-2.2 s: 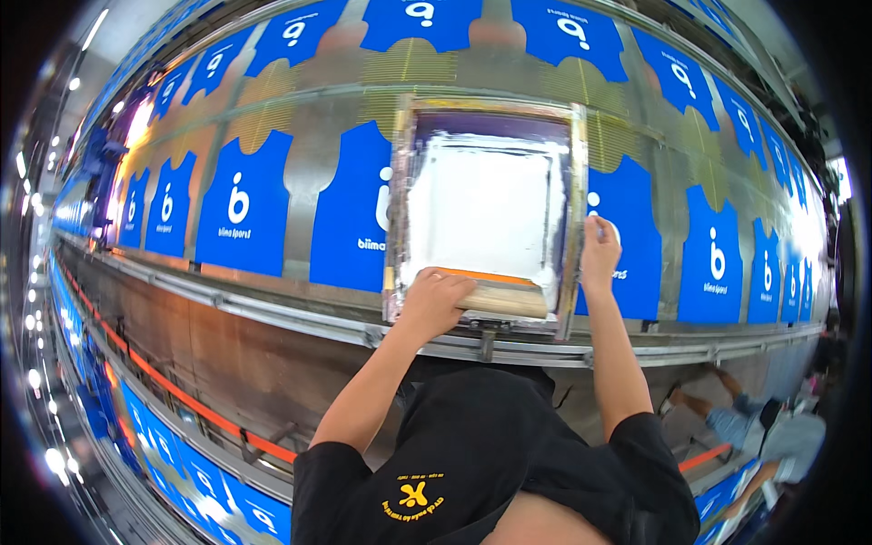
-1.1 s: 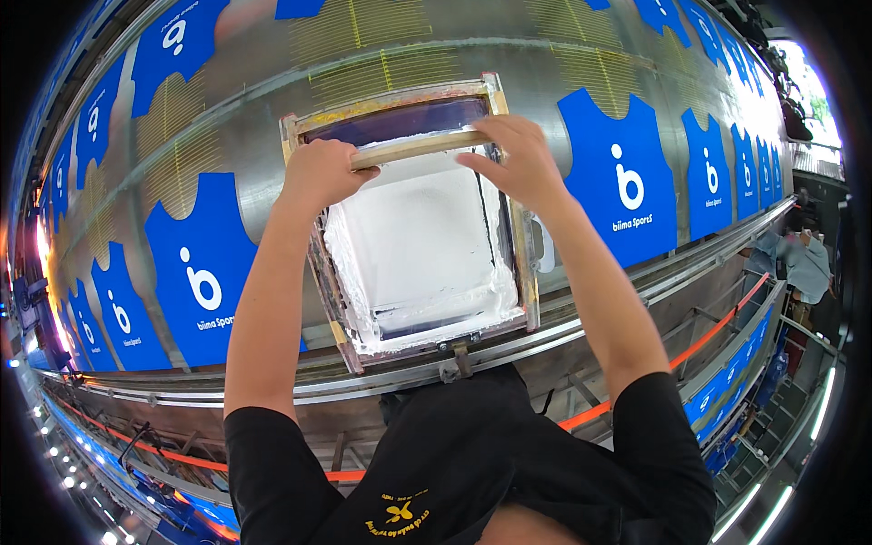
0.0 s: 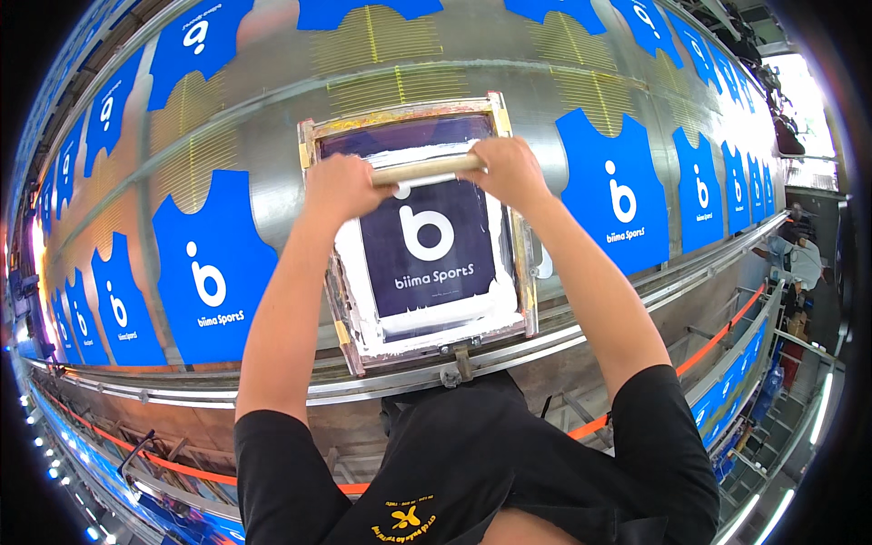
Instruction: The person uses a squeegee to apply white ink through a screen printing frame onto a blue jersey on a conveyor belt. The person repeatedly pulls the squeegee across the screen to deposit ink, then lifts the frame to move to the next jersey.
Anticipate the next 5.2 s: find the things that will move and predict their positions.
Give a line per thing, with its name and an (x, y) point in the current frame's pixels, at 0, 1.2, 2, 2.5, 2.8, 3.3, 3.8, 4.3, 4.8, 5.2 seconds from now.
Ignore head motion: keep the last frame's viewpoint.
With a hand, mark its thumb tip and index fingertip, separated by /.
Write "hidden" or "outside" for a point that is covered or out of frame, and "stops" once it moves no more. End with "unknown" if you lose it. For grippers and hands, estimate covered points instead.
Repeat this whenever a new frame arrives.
wooden squeegee with orange blade: (420, 169) (450, 299) (434, 267) (366, 338) (255, 356) (209, 264) (196, 221) (227, 320) (208, 278) (206, 220)
screen printing frame: (421, 232) (421, 232) (428, 227) (345, 239) (247, 262) (241, 268) (218, 276) stops
left hand: (396, 193)/(367, 191) (421, 313)/(426, 304) (406, 283)/(420, 262) (341, 357)/(352, 332) (242, 368)/(244, 348) (198, 278)/(202, 269) (186, 241)/(182, 235) (209, 332)/(204, 321) (196, 295)/(189, 287) (192, 240)/(187, 232)
right hand: (463, 176)/(474, 163) (546, 222)/(552, 217) (542, 201)/(538, 205) (470, 208)/(472, 203) (323, 249)/(331, 245) (299, 260)/(310, 256) (215, 230)/(222, 203) (264, 326)/(255, 313) (232, 284)/(235, 267) (228, 220)/(237, 206)

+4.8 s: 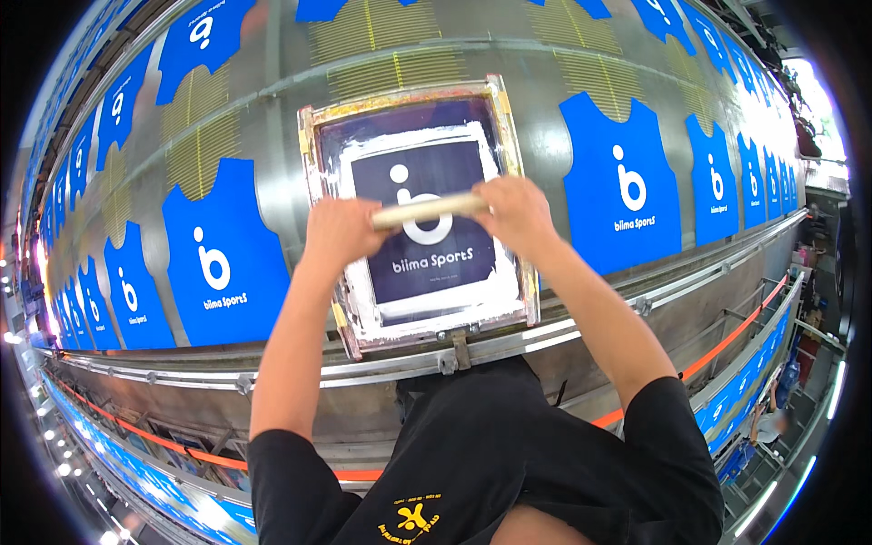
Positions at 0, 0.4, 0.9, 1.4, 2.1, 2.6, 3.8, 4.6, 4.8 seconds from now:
wooden squeegee with orange blade: (425, 210) (418, 145) (440, 304) (436, 251) (430, 244) (365, 323) (214, 213) (235, 338) (220, 301)
screen printing frame: (420, 214) (420, 214) (420, 214) (420, 214) (428, 207) (345, 221) (221, 265) stops
left hand: (395, 232)/(379, 223) (390, 166)/(373, 159) (406, 323)/(397, 299) (414, 266)/(421, 256) (405, 261)/(417, 238) (347, 339)/(357, 318) (199, 231)/(199, 214) (223, 347)/(216, 330) (208, 313)/(202, 301)
right hand: (468, 216)/(476, 196) (456, 147)/(468, 135) (476, 316)/(484, 297) (537, 197)/(547, 192) (537, 185)/(540, 189) (475, 182)/(482, 179) (263, 231)/(280, 215) (263, 347)/(254, 337) (247, 303)/(241, 292)

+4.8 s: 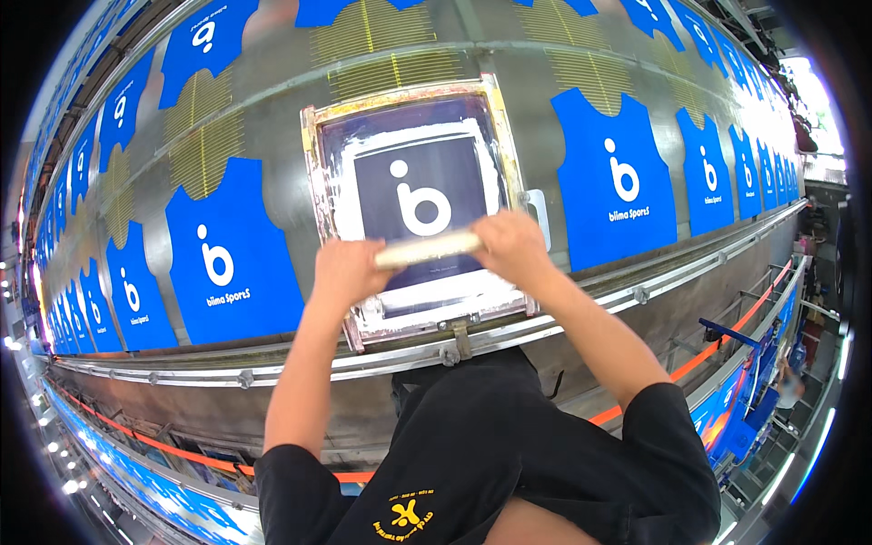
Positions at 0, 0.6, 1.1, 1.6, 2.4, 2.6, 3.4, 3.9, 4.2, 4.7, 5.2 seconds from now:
wooden squeegee with orange blade: (428, 249) (418, 170) (441, 295) (427, 195) (442, 306) (419, 310) (229, 313) (220, 204) (213, 205) (237, 310) (214, 250)
screen printing frame: (418, 211) (418, 211) (418, 211) (422, 211) (430, 200) (404, 204) (247, 247) (250, 255) (240, 257) stops
left hand: (400, 268)/(382, 255) (390, 189)/(373, 181) (414, 317)/(407, 293) (408, 213)/(412, 204) (423, 322)/(435, 301) (396, 331)/(405, 306) (216, 324)/(218, 307) (207, 220)/(208, 209) (198, 224)/(194, 218) (219, 319)/(216, 308) (201, 268)/(196, 261)
right hand: (473, 249)/(476, 234) (452, 177)/(470, 164) (482, 290)/(494, 265) (529, 188)/(536, 185) (539, 171)/(540, 169) (525, 171)/(529, 163) (295, 241)/(311, 231) (291, 241)/(312, 227) (233, 208)/(243, 189) (269, 312)/(261, 304) (238, 252)/(239, 241)

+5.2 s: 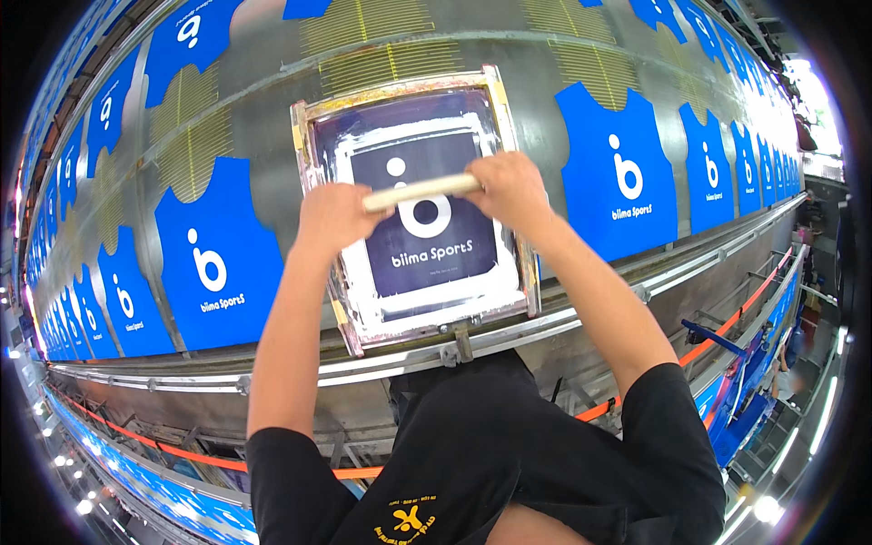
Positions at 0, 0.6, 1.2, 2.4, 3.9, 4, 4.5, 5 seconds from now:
wooden squeegee with orange blade: (420, 191) (425, 220) (449, 298) (439, 316) (206, 209) (198, 212) (235, 324) (207, 245)
screen printing frame: (416, 208) (416, 208) (416, 208) (426, 199) (224, 261) stops
left hand: (389, 214)/(371, 207) (394, 243)/(377, 227) (431, 314)/(435, 298) (423, 338)/(433, 314) (185, 232)/(184, 222) (186, 230)/(184, 223) (219, 336)/(213, 318) (192, 265)/(186, 259)
right hand: (463, 195)/(475, 181) (466, 223)/(477, 211) (534, 224)/(546, 210) (548, 171)/(551, 163) (226, 219)/(237, 191) (215, 212)/(223, 191) (269, 325)/(257, 314) (231, 247)/(234, 235)

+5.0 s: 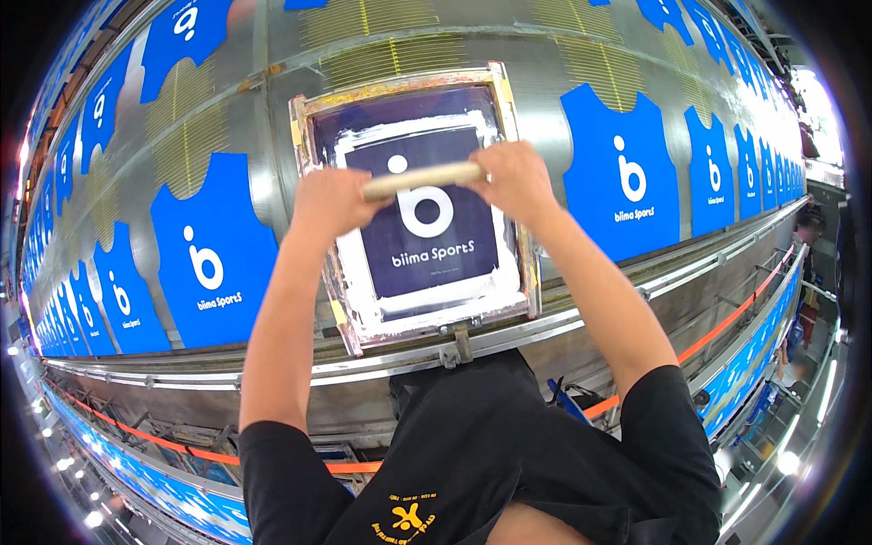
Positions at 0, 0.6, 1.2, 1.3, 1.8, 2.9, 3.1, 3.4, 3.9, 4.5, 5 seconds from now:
wooden squeegee with orange blade: (422, 178) (429, 226) (450, 303) (450, 283) (415, 135) (274, 332) (246, 346) (214, 270) (205, 204) (228, 295) (206, 264)
screen printing frame: (416, 207) (416, 207) (416, 207) (416, 207) (421, 207) (257, 241) (234, 252) (228, 251) (218, 260) stops
left hand: (387, 203)/(368, 197) (394, 248)/(381, 234) (434, 315)/(437, 298) (426, 294)/(434, 279) (406, 152)/(408, 138) (264, 346)/(265, 324) (235, 361)/(238, 341) (202, 289)/(204, 269) (185, 228)/(184, 217) (211, 311)/(204, 295) (195, 283)/(188, 272)
right hand: (466, 185)/(478, 171) (473, 227)/(483, 217) (544, 213)/(554, 203) (545, 201)/(553, 194) (539, 186)/(538, 188) (348, 217)/(356, 212) (307, 235)/(319, 230) (295, 243)/(310, 236) (258, 228)/(280, 209) (259, 301)/(251, 289) (231, 268)/(230, 256)

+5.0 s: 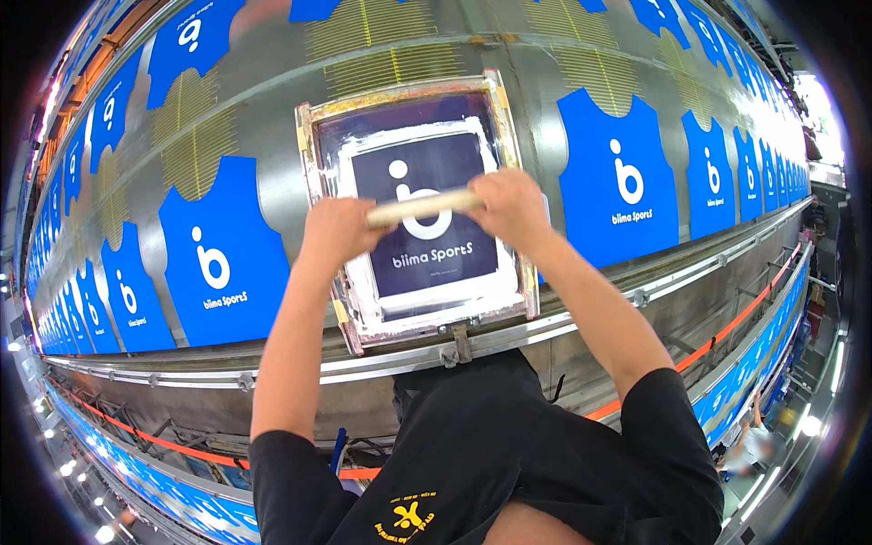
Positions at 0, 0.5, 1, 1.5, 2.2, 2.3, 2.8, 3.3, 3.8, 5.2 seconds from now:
wooden squeegee with orange blade: (422, 207) (420, 171) (441, 300) (438, 236) (419, 180) (430, 235) (375, 319) (244, 340) (201, 232) (225, 317)
screen printing frame: (417, 210) (417, 210) (417, 210) (419, 205) (428, 206) (429, 199) (359, 212) (230, 255) (233, 258) (216, 263)
left hand: (392, 231)/(374, 220) (391, 195)/(372, 183) (411, 325)/(404, 298) (418, 251)/(421, 239) (404, 198)/(412, 183) (408, 253)/(422, 232) (359, 336)/(363, 316) (227, 356)/(229, 338) (189, 246)/(190, 232) (210, 329)/(206, 314)
right hand: (465, 213)/(476, 197) (455, 179)/(473, 168) (482, 305)/(495, 276) (526, 190)/(536, 186) (540, 186)/(539, 191) (538, 181)/(538, 186) (475, 189)/(480, 183) (289, 246)/(302, 238) (289, 250)/(304, 241) (258, 323)/(248, 311)

